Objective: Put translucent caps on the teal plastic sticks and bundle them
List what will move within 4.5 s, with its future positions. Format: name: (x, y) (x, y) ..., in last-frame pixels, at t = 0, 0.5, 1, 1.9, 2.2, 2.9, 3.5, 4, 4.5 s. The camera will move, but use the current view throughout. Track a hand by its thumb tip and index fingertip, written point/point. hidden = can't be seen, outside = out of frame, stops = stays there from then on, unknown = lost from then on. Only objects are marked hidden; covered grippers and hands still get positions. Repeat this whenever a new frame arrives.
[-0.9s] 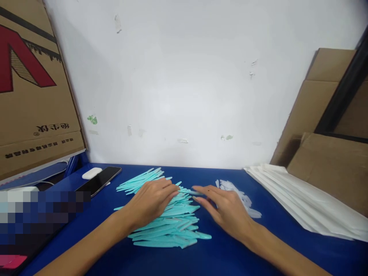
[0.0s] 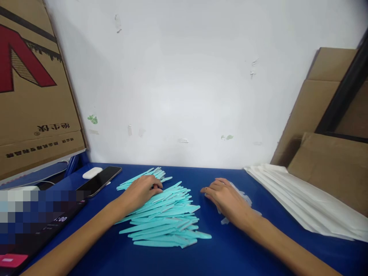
teal plastic stick: hidden hidden hidden hidden (138, 205) (140, 197) (168, 189) (177, 200) (147, 174)
translucent cap: hidden (200, 188) (198, 188) (200, 190) (200, 190) (200, 191) (198, 190) (192, 201) (158, 169)
left hand: (162, 189)/(163, 191) (164, 190)/(162, 193) (163, 192)/(161, 194) (164, 198)/(162, 197) (159, 203)/(158, 196) (157, 192)/(151, 198) (174, 191)/(176, 194) (182, 201)/(188, 201) (150, 174)/(155, 170)
right hand: (212, 196)/(202, 195) (218, 195)/(198, 188) (215, 194)/(196, 187) (204, 195)/(196, 188) (204, 195)/(196, 186) (203, 195)/(195, 190) (202, 195)/(196, 191) (198, 205)/(190, 199) (205, 194)/(196, 185)

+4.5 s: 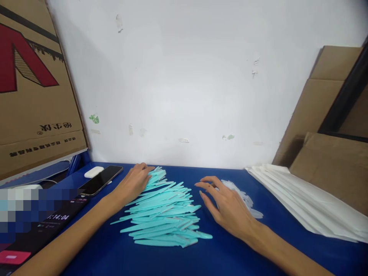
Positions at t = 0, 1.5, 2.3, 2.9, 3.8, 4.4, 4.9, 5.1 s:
teal plastic stick: hidden (164, 185) (176, 191) (176, 201) hidden hidden hidden hidden
translucent cap: hidden (210, 188) (195, 192) (189, 202) hidden hidden hidden hidden
translucent cap: hidden hidden hidden hidden hidden (218, 187) (209, 187) (207, 188)
left hand: (151, 174)/(155, 169) (169, 185)/(170, 188) (176, 194)/(178, 196) (183, 204)/(181, 209) (161, 184)/(160, 187) (159, 188)/(159, 192) (161, 191)/(160, 194) (159, 190)/(158, 196)
right hand: (205, 194)/(196, 185) (215, 191)/(206, 185) (204, 198)/(192, 188) (205, 206)/(186, 200) (217, 194)/(217, 195) (219, 191)/(220, 199) (210, 188)/(208, 189) (208, 189)/(205, 187)

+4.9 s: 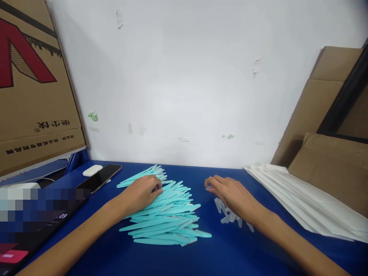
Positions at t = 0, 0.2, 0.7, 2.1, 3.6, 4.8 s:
teal plastic stick: (159, 189) (160, 187) (163, 178) (175, 182) hidden hidden
translucent cap: (209, 186) (207, 187) (205, 186) (190, 182) hidden hidden
teal plastic stick: hidden hidden hidden hidden (159, 187) (182, 188)
left hand: (161, 189)/(160, 193) (159, 188)/(158, 195) (162, 180)/(164, 180) (173, 184)/(177, 183) (157, 187)/(160, 188) (177, 191)/(183, 189)
right hand: (211, 187)/(208, 188) (209, 188)/(205, 186) (208, 187)/(202, 186) (201, 195)/(195, 183) (211, 187)/(207, 185) (205, 182)/(211, 189)

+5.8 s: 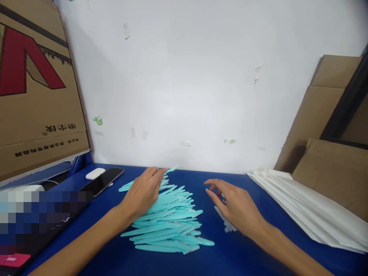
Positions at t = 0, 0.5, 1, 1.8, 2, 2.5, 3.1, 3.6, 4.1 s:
teal plastic stick: hidden hidden (160, 193) (181, 189) (182, 190) (183, 196) (159, 176) hidden hidden
translucent cap: hidden (217, 210) (208, 195) (212, 181) (208, 185) (201, 195) (174, 172) hidden hidden
left hand: (160, 177)/(167, 170) (161, 185)/(160, 189) (157, 193)/(157, 197) (175, 190)/(177, 194) (175, 191)/(178, 193) (178, 196)/(184, 199) (157, 180)/(161, 179) (162, 189)/(165, 191) (168, 194)/(167, 199)
right hand: (210, 191)/(205, 185) (217, 208)/(220, 211) (211, 196)/(204, 193) (212, 182)/(212, 177) (209, 184)/(211, 183) (201, 197)/(208, 202) (212, 189)/(210, 187) (217, 188)/(213, 183) (218, 195)/(214, 195)

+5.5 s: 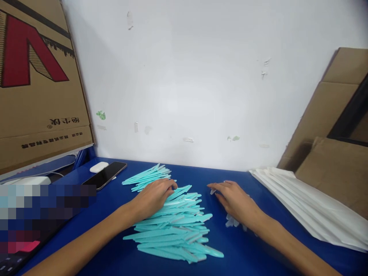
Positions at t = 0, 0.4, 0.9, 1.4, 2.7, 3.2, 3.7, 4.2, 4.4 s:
teal plastic stick: (170, 188) (174, 186) (178, 189) (186, 191) (185, 196) (149, 169) hidden hidden hidden
translucent cap: (213, 191) (209, 192) (210, 188) (204, 189) (201, 199) hidden hidden hidden hidden
left hand: (172, 189)/(177, 189) (175, 186)/(182, 184) (179, 191)/(185, 188) (184, 192)/(190, 189) (185, 197)/(193, 190) (153, 170)/(157, 165) (172, 190)/(169, 191) (167, 192)/(166, 193) (166, 192)/(165, 194)
right hand: (218, 192)/(207, 186) (216, 194)/(208, 193) (213, 189)/(207, 189) (207, 189)/(210, 192) (202, 196)/(200, 197) (221, 186)/(218, 181) (224, 189)/(212, 185) (219, 187)/(208, 182) (215, 186)/(207, 185)

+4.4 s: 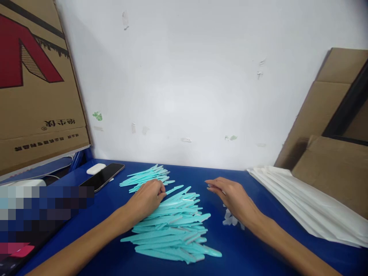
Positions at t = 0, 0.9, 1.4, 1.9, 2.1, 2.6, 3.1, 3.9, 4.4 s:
teal plastic stick: (166, 193) (178, 185) (177, 183) (182, 190) (180, 192) (160, 174) hidden hidden hidden
translucent cap: (210, 186) (206, 186) (205, 185) (204, 192) (199, 194) (176, 172) hidden hidden hidden
teal plastic stick: hidden hidden hidden hidden hidden (175, 196) (175, 196) (168, 193) (169, 183)
translucent cap: hidden hidden hidden hidden hidden hidden (222, 192) (221, 192) (210, 187)
left hand: (163, 193)/(163, 195) (173, 186)/(174, 190) (172, 184)/(173, 188) (177, 189)/(179, 193) (179, 190)/(180, 196) (158, 172)/(160, 176) (155, 176)/(155, 179) (167, 193)/(169, 194) (163, 185)/(166, 189)
right hand: (212, 186)/(204, 184) (209, 187)/(204, 185) (211, 187)/(207, 190) (209, 194)/(204, 194) (210, 197)/(200, 195) (217, 183)/(213, 176) (221, 192)/(221, 193) (217, 193)/(219, 193) (209, 188)/(211, 192)

